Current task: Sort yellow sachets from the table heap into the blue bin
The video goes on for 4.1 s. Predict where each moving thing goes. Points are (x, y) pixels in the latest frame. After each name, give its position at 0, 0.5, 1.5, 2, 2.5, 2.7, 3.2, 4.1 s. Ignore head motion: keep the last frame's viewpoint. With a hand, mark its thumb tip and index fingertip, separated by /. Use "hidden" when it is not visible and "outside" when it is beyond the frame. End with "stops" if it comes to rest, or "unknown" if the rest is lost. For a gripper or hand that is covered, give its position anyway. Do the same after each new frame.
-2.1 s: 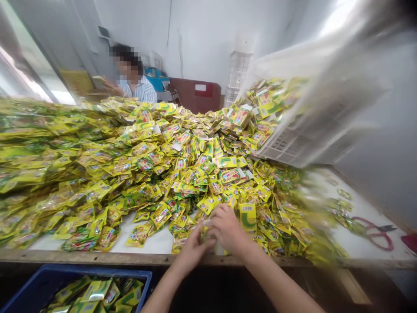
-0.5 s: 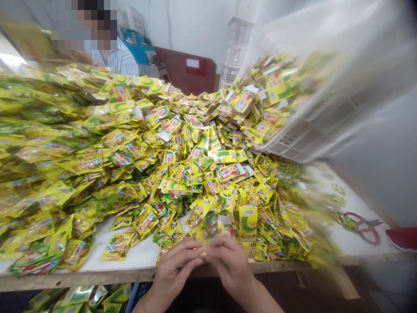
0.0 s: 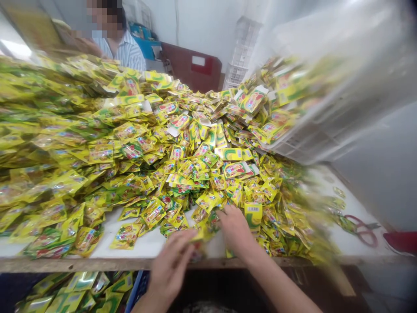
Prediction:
small yellow-green carton: hidden (239, 239) (239, 239) (240, 228) (210, 233) (208, 234) (207, 242) (208, 239)
bunch of yellow-green sachets: (215, 221) (213, 213) (207, 234) (262, 239) (217, 221) (209, 225) hidden hidden
right hand: (220, 220)/(215, 220) (209, 219)/(211, 214) (208, 242)/(210, 229) (262, 242)/(263, 234) (219, 224)/(214, 218) (218, 236)/(211, 232) stops

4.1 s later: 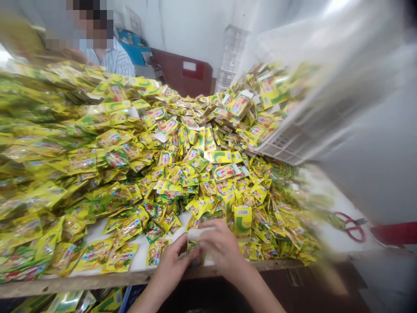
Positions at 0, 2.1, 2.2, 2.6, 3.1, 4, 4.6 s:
small yellow-green carton: hidden (190, 157) (190, 157) (196, 152) (183, 159) (194, 236) (205, 241)
bunch of green-yellow sachets: hidden hidden hidden hidden (183, 183) (210, 207) (219, 216)
right hand: (204, 242)/(200, 240) (198, 167)/(199, 162) (204, 161)/(204, 157) (196, 174)/(200, 170) (179, 183)/(186, 185) (208, 206)/(206, 199) (217, 217)/(217, 212)

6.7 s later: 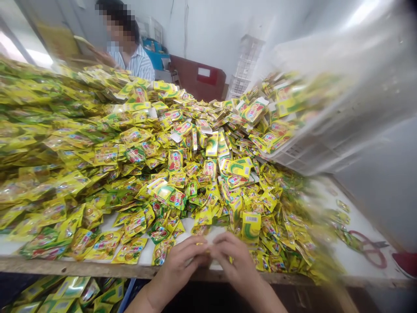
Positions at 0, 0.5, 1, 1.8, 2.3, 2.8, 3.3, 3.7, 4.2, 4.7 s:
small yellow-green carton: (170, 196) (170, 196) (170, 196) (201, 243) (211, 241) (205, 239) (201, 248) (204, 248) (203, 248) (204, 251)
bunch of yellow sachets: hidden hidden (189, 198) (227, 214) (226, 232) (211, 231) (207, 233) hidden hidden hidden
right hand: (216, 245)/(209, 246) (203, 180)/(207, 178) (186, 194)/(195, 191) (222, 218)/(220, 206) (224, 236)/(219, 230) (219, 233)/(214, 230) (210, 230)/(204, 223) (215, 236)/(213, 233) (208, 238)/(207, 233) (211, 252)/(207, 247)

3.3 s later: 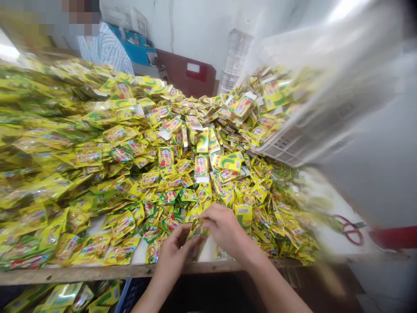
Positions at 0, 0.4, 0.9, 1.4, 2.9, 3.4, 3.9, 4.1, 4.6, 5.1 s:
small yellow-green carton: (201, 168) (201, 168) (201, 168) (201, 168) (201, 168) (201, 168) (201, 168) (201, 168) (188, 166) (197, 227)
bunch of yellow sachets: hidden hidden hidden hidden (170, 189) (166, 205) (192, 214) (198, 226) (203, 241) (208, 221)
left hand: (199, 237)/(197, 228) (193, 235)/(199, 228) (194, 235)/(196, 225) (193, 246)/(200, 238) unknown
right hand: (202, 224)/(195, 219) (207, 230)/(205, 228) (200, 232)/(199, 228) (203, 245)/(199, 241) (167, 189)/(175, 185) (167, 206)/(170, 203) (194, 220)/(194, 215) (197, 231)/(201, 229) (203, 246)/(201, 237) (209, 220)/(205, 218)

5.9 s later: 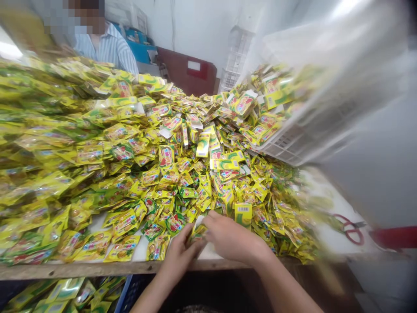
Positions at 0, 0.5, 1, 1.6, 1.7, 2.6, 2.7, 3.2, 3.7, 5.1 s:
small yellow-green carton: (197, 233) (195, 239) (196, 242) (197, 240) (196, 242) (196, 244) (197, 244) (197, 243) (197, 243) (200, 241)
left hand: (205, 240)/(204, 230) (198, 244)/(202, 231) (190, 239)/(199, 228) (195, 231)/(197, 223) (196, 231)/(199, 227) (195, 239)/(202, 231) (195, 244)/(201, 230) (196, 242)/(197, 224) (195, 242)/(200, 226) (199, 233)/(202, 224)
right hand: (209, 234)/(204, 231) (194, 245)/(197, 245) (208, 232)/(207, 228) (202, 231)/(201, 228) (202, 230)/(201, 229) (202, 237)/(201, 233) (202, 240)/(202, 233) (206, 236)/(204, 235) (206, 238)/(203, 239) (207, 230)/(205, 229)

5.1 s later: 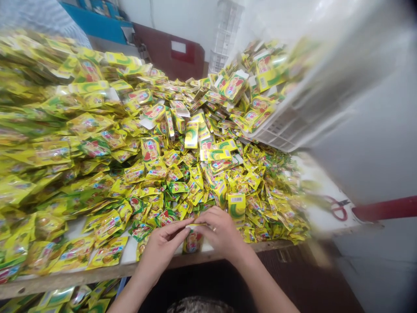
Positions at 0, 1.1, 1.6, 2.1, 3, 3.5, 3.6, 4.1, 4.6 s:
small yellow-green carton with barcode: (237, 206) (237, 206) (237, 206) (237, 206) (240, 222) (190, 238) (188, 240) (185, 244) (187, 243)
bunch of yellow sachets: hidden hidden (219, 232) (183, 240) (279, 233) (198, 226) (191, 226) (185, 230) (185, 232)
left hand: (190, 230)/(193, 220) (187, 243)/(192, 234) unknown
right hand: (198, 227)/(196, 226) (199, 238)/(193, 236) (229, 231)/(221, 225) (181, 238)/(180, 235) (280, 232)/(279, 224) (204, 224)/(200, 223) (196, 228)/(192, 229) (193, 229)/(187, 229) (191, 235)/(188, 239)

